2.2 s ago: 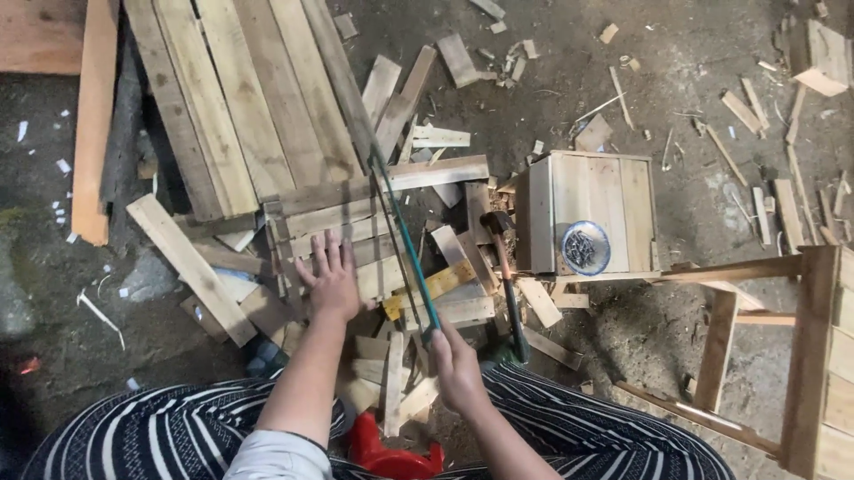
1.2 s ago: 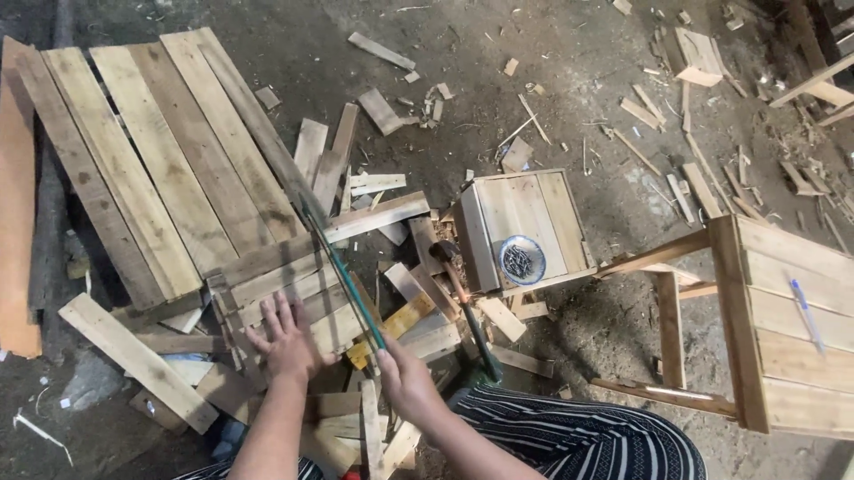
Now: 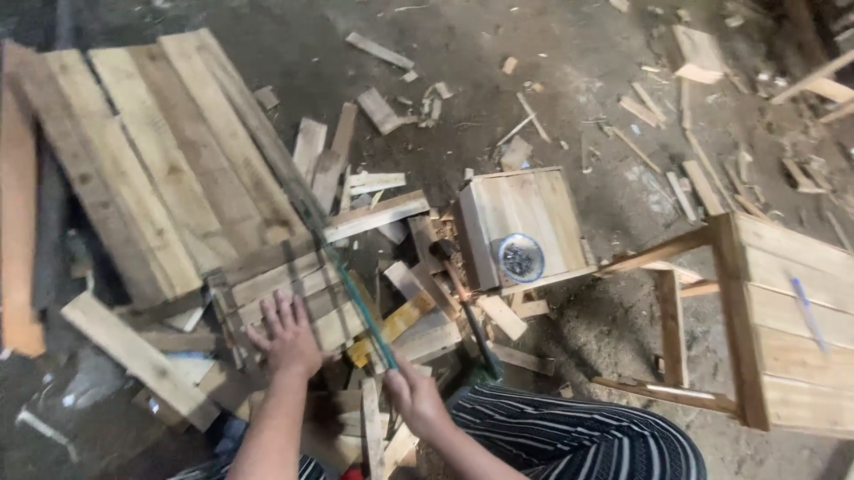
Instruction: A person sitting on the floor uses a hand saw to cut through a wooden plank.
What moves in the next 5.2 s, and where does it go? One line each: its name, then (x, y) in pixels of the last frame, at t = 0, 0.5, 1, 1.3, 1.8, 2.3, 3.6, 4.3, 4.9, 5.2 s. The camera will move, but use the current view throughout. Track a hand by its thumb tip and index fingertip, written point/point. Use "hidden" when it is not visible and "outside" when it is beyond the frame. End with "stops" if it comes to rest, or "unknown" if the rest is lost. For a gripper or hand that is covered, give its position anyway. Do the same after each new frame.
green hacksaw: (354, 293) (322, 250) (322, 259) (319, 256) (319, 249) (331, 263) (323, 253) (328, 267) (323, 246) (334, 265)
left hand: (336, 353)/(292, 296) (295, 344)/(286, 303) (321, 359)/(284, 306) (314, 358)/(288, 308) (330, 358)/(296, 309) (319, 355)/(288, 306) (313, 357)/(284, 306) (328, 356)/(283, 304) (302, 345)/(289, 304) (294, 346)/(291, 307)
right hand: (390, 367)/(386, 342) (362, 322)/(360, 304) (377, 333)/(371, 318) (374, 326)/(367, 313) (378, 321)/(370, 304) (389, 335)/(381, 323) (377, 329)/(370, 316) (387, 341)/(383, 323) (374, 317)/(369, 304) (384, 340)/(380, 325)

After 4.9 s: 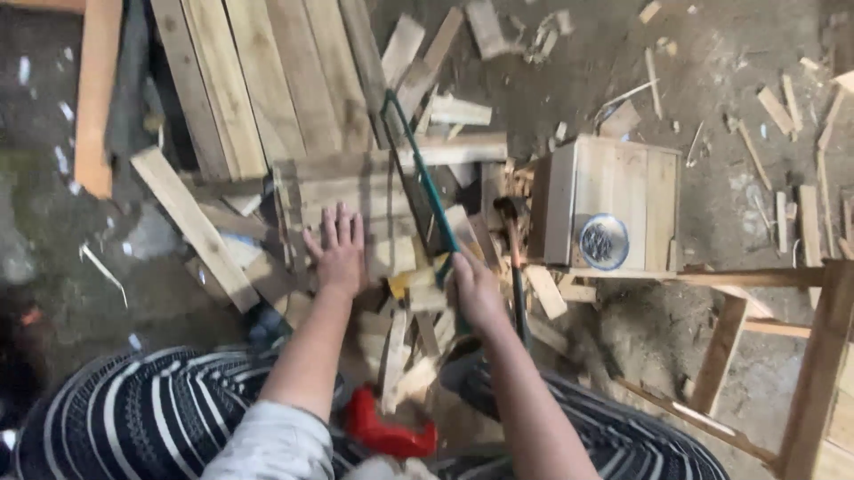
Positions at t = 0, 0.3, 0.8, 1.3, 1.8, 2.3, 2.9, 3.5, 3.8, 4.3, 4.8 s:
green hacksaw: (422, 171) (427, 195) (439, 173) (441, 188) (432, 188) (422, 199) (425, 200) (433, 204) stops
left hand: (358, 261)/(358, 217) (353, 259)/(360, 221) (360, 265)/(362, 219) (361, 277)/(369, 221) (376, 292)/(366, 224) stops
right hand: (452, 262)/(446, 246) (456, 288)/(451, 270) (460, 269)/(449, 250) (439, 284)/(433, 266) (431, 278)/(426, 264) (416, 301)/(419, 282) (420, 301)/(420, 284) (419, 304)/(421, 287) stops

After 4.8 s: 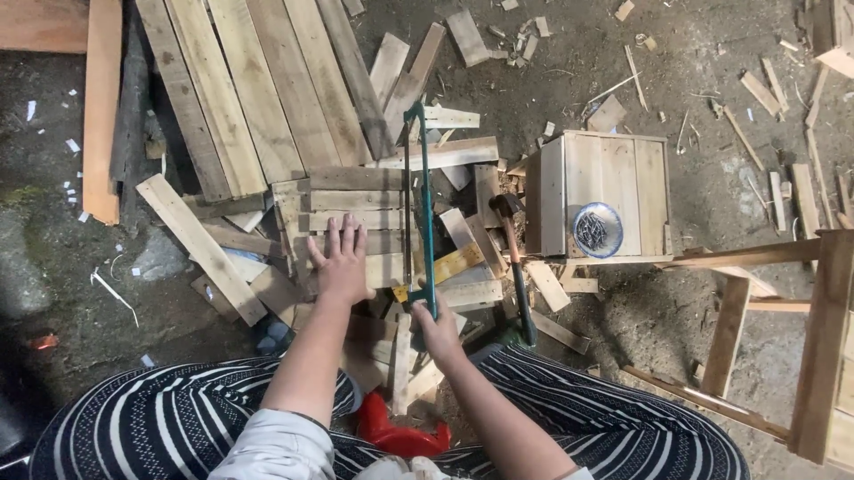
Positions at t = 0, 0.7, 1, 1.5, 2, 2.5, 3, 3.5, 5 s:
green hacksaw: (426, 205) (426, 204) (425, 205) (427, 205) (426, 198) (428, 197) (436, 196) (436, 191) (429, 219)
right hand: (414, 305)/(418, 285) (414, 305)/(418, 285) (414, 304)/(419, 287) (413, 303)/(419, 283) (426, 294)/(425, 283) (438, 280)/(441, 262) (454, 271)/(444, 263) (451, 257)/(444, 248) (439, 312)/(443, 291)

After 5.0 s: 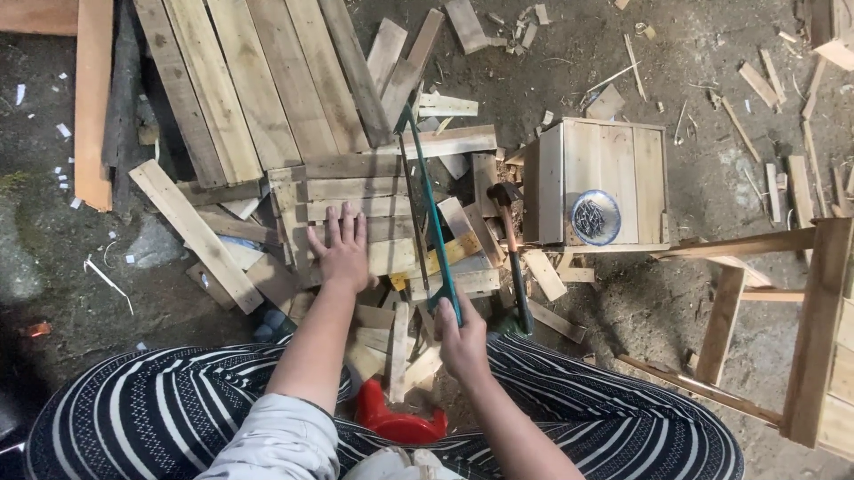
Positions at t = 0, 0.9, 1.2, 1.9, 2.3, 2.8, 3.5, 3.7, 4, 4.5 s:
green hacksaw: (431, 207) (428, 207) (427, 180) (424, 196) (425, 182) (424, 207) (418, 196) (417, 168) (415, 181) (409, 139)
left hand: (374, 279)/(358, 217) (377, 279)/(362, 215) (375, 278)/(361, 218) (376, 278)/(362, 215) (374, 278)/(360, 217) (375, 280)/(361, 215) (373, 278)/(358, 215) (357, 270)/(359, 216) (360, 269)/(358, 216) (374, 277)/(359, 213)
right hand: (440, 301)/(444, 279) (462, 305)/(448, 285) (457, 268)/(438, 262) (448, 283)/(427, 312) (443, 266)/(431, 269) (441, 306)/(439, 287) (440, 291)/(422, 280) (434, 253)/(424, 243) (433, 274)/(424, 259) (422, 227)/(422, 214)

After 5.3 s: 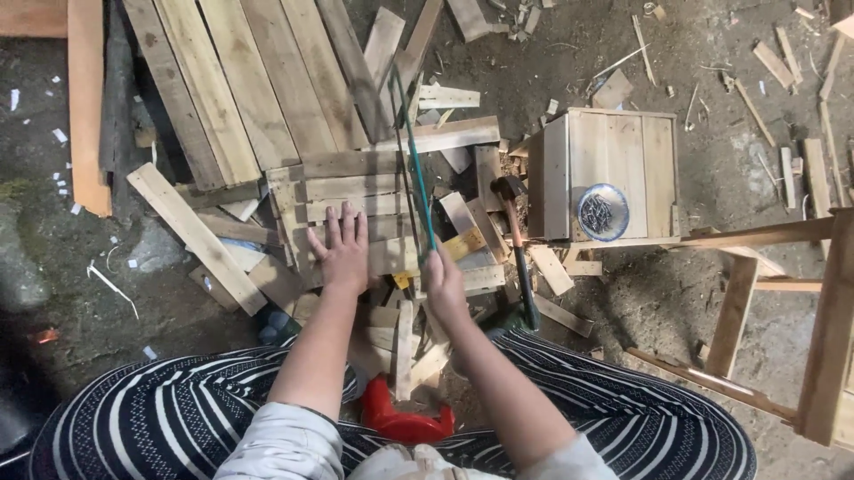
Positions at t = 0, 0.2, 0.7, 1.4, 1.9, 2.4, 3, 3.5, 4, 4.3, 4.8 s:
green hacksaw: (414, 157) (423, 207) (416, 160) (423, 170) (417, 139) (429, 143) (410, 149) (429, 200) (428, 210) (425, 213) (422, 206)
left hand: (365, 273)/(359, 216) (370, 277)/(357, 216) (354, 265)/(357, 216) (372, 277)/(357, 218) (360, 270)/(360, 214) (370, 282)/(360, 218) (363, 264)/(362, 220) (384, 279)/(358, 215) (361, 265)/(358, 216) (356, 264)/(358, 215) (383, 279)/(361, 220)
right hand: (430, 251)/(427, 234) (447, 310)/(435, 291) (436, 256)/(426, 240) (445, 262)/(439, 246) (438, 227)/(429, 219) (443, 233)/(435, 217) (418, 256)/(420, 233) (459, 316)/(453, 286) (460, 320)/(455, 290) (458, 325)/(453, 294) (455, 308)/(444, 289)

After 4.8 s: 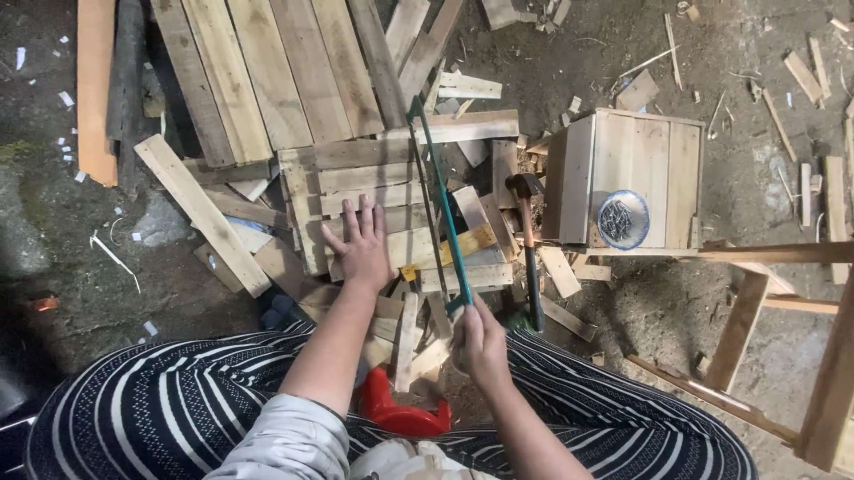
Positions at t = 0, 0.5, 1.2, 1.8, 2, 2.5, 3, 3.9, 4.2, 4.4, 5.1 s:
green hacksaw: (443, 200) (446, 215) (443, 215) (453, 201) (443, 161) (437, 164) (440, 183) (435, 133) (442, 185) (437, 160) (445, 181)
left hand: (393, 270)/(376, 209) (393, 268)/(377, 207) (375, 248)/(375, 207) (393, 273)/(380, 209) (390, 272)/(380, 208) (388, 265)/(377, 209) (396, 271)/(377, 209) (386, 264)/(376, 209) stops
right hand: (469, 307)/(458, 286) (469, 325)/(462, 297) (464, 329)/(461, 298) (475, 315)/(471, 289) (461, 257)/(446, 252) (458, 264)/(449, 246) (459, 287)/(441, 297) (452, 230)/(449, 213) (463, 295)/(444, 300) (457, 264)/(455, 246) (461, 284)/(444, 285)

